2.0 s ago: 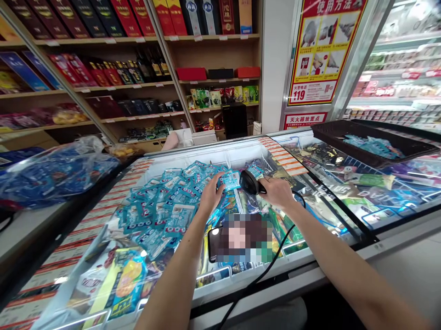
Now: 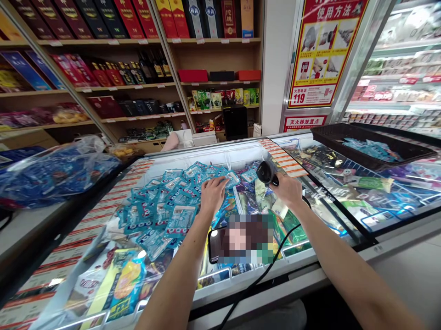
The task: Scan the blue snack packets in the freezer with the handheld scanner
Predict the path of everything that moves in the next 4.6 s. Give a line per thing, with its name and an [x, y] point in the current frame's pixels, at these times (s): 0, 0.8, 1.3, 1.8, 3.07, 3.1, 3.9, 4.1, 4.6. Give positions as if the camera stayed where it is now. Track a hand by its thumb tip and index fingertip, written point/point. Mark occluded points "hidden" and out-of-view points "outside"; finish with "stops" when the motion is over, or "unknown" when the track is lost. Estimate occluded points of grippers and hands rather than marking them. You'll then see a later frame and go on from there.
black handheld barcode scanner: [267, 175] [271, 171] [270, 171] [268, 171] [238, 190] stops
blue snack packet: [250, 173] [250, 173] [250, 173] [250, 174] [216, 188] stops
left hand: [226, 187]/[231, 180] [240, 184]/[248, 178] [250, 182]/[257, 180] [252, 181]/[251, 170] [211, 187]/[209, 183] stops
right hand: [271, 183]/[277, 178] [275, 180]/[280, 177] [274, 180]/[279, 176] [273, 181]/[277, 176] [249, 194]/[248, 187] stops

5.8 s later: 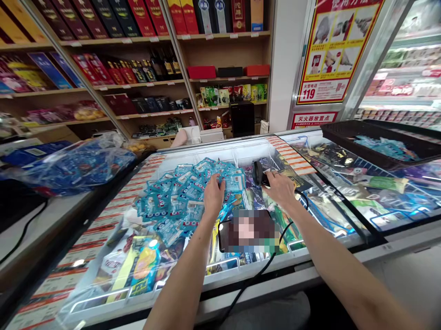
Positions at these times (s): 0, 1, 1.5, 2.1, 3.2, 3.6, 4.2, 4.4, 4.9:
black handheld barcode scanner: [262, 176] [273, 182] stops
left hand: [224, 181]/[221, 175] [225, 176]/[201, 151] [227, 196]/[213, 172] [234, 226]/[232, 213] [236, 233]/[235, 215] [230, 231]/[234, 216] [232, 242]/[231, 214] [227, 239]/[229, 214] [222, 239]/[228, 217]
right hand: [264, 185]/[267, 175] [258, 184]/[263, 153] [251, 193]/[255, 161] [268, 208]/[268, 202] [276, 213]/[273, 208] [277, 212]/[272, 208] [274, 213]/[271, 207] [270, 217]/[266, 208] [267, 224]/[261, 207]

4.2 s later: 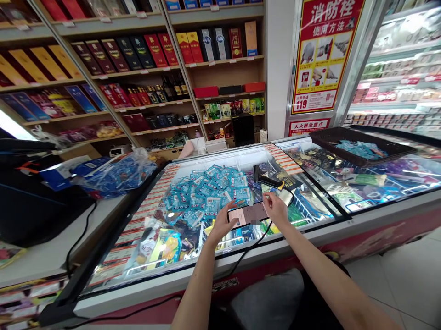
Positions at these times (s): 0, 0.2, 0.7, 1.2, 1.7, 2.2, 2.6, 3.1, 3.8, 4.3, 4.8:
left hand: [237, 219]/[236, 202] [233, 218]/[235, 202] [230, 218]/[234, 203] [239, 219]/[236, 202] [246, 219]/[238, 200] [229, 210]/[227, 201] [229, 212]/[228, 203] [229, 213]/[230, 205] [216, 196]/[225, 210] [212, 182]/[224, 204] [216, 183]/[229, 201]
right hand: [265, 199]/[264, 197] [263, 203]/[260, 197] [262, 208]/[257, 197] [264, 204]/[260, 193] [265, 202]/[262, 193] [268, 199]/[263, 192] [269, 198]/[265, 193] [273, 195]/[269, 190] [265, 187]/[262, 205] [263, 169]/[260, 196] [256, 175]/[258, 181]

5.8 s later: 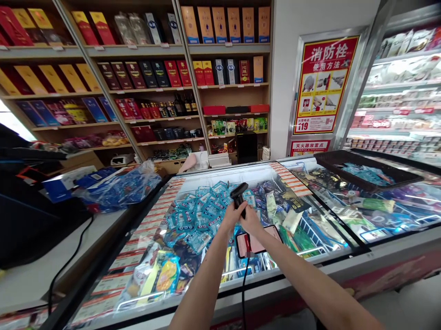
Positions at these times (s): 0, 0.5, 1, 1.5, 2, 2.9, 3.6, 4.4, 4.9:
black handheld barcode scanner: [239, 196] [222, 185] [238, 197] [245, 199] [247, 199] [246, 203] [245, 202] stops
blue snack packet: hidden hidden [260, 192] [260, 188] [262, 188] [262, 189] [266, 189] [280, 194] [282, 194]
left hand: [246, 202]/[245, 202] [225, 195]/[221, 192] [232, 204]/[235, 196] [238, 206]/[239, 199] [240, 207]/[242, 201] [239, 211]/[241, 204] [238, 210]/[240, 203] [236, 209]/[237, 202] [235, 208]/[236, 202]
right hand: [240, 212]/[241, 203] [253, 218]/[239, 211] [267, 188]/[270, 194] [265, 192]/[266, 192] [267, 190]/[267, 190] [268, 190]/[268, 190] [273, 190]/[274, 191] [273, 194]/[272, 188] [257, 203]/[254, 200]

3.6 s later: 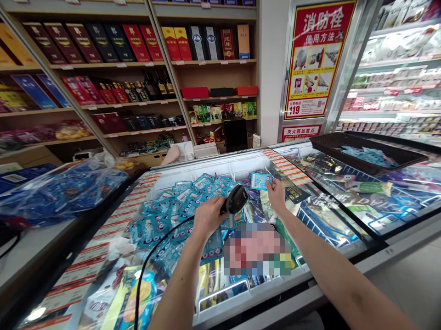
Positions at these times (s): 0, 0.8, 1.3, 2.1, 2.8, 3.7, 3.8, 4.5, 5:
blue snack packet: [260, 182] [279, 186] [282, 187] stops
blue snack packet: hidden hidden hidden [245, 196] [256, 184] [254, 187] [254, 187] [251, 191] [251, 191]
right hand: [268, 182]/[269, 182] [269, 186]/[267, 180] [249, 199]/[246, 196] [247, 201]/[251, 200] [259, 189]/[264, 179] [256, 193]/[259, 179] [257, 193]/[259, 180] [259, 192]/[257, 183] [258, 190]/[258, 183]

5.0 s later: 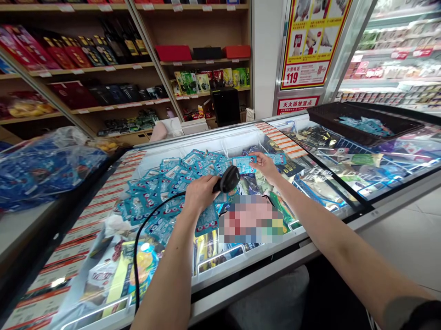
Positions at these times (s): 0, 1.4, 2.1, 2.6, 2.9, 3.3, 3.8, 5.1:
black handheld barcode scanner: [227, 180] [227, 176] [217, 172] [218, 172] [217, 172] [218, 172] [219, 173] [225, 178]
blue snack packet: [243, 164] [246, 160] [266, 159] [266, 159] [266, 159] [266, 159] [266, 159] hidden
blue snack packet: hidden hidden hidden [234, 167] [234, 167] [239, 169] [237, 169] [244, 158]
left hand: [219, 189]/[220, 179] [218, 186]/[220, 176] [211, 182]/[210, 173] [212, 183]/[211, 174] [211, 183]/[211, 173] [212, 184]/[211, 174] [213, 184]/[212, 175] [217, 188]/[219, 178]
right hand: [250, 163]/[250, 156] [252, 162]/[252, 153] [250, 167]/[245, 157] [239, 177]/[237, 168] [241, 176]/[239, 172] [245, 174]/[245, 174] [239, 179]/[235, 167] [253, 160]/[255, 161]

